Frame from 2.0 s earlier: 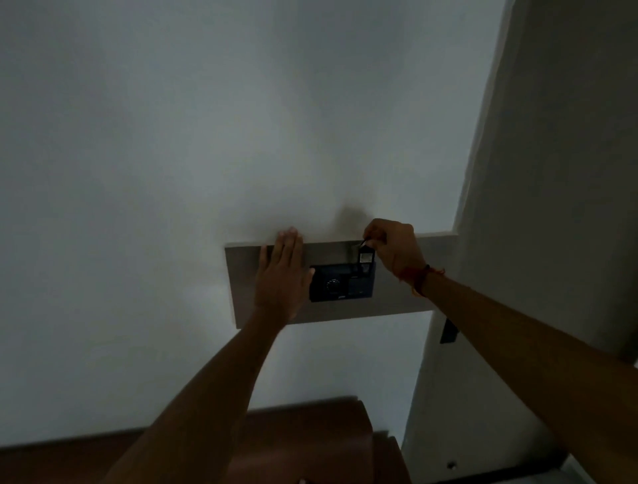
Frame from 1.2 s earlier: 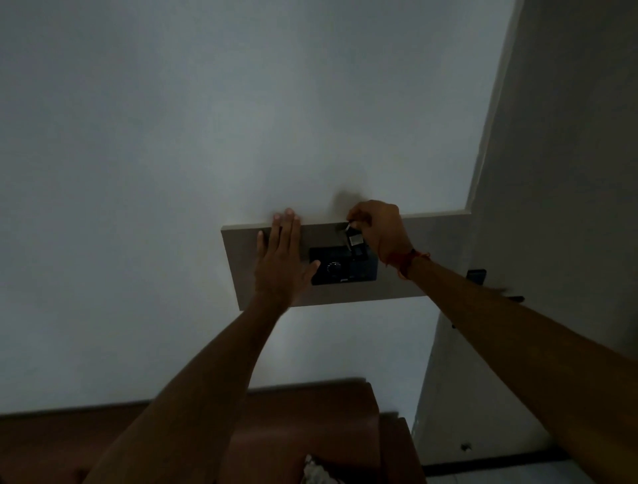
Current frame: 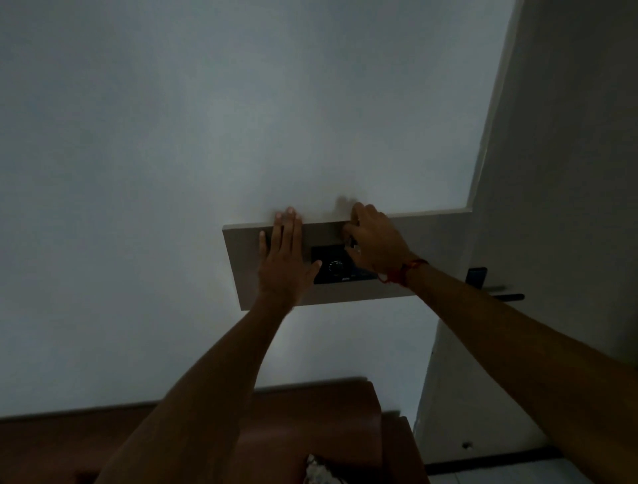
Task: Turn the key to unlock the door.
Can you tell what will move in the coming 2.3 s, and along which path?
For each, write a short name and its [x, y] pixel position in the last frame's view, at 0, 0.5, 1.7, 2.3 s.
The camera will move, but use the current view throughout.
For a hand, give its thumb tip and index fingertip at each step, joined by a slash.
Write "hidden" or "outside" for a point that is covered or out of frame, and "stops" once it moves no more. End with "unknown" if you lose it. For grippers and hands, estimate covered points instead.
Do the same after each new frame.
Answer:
left hand: [320, 262]/[294, 217] [318, 263]/[294, 218] [318, 268]/[293, 219] [317, 242]/[295, 199]
right hand: [351, 243]/[355, 238] [353, 233]/[354, 237] [362, 241]/[353, 235] [370, 245]/[358, 214]

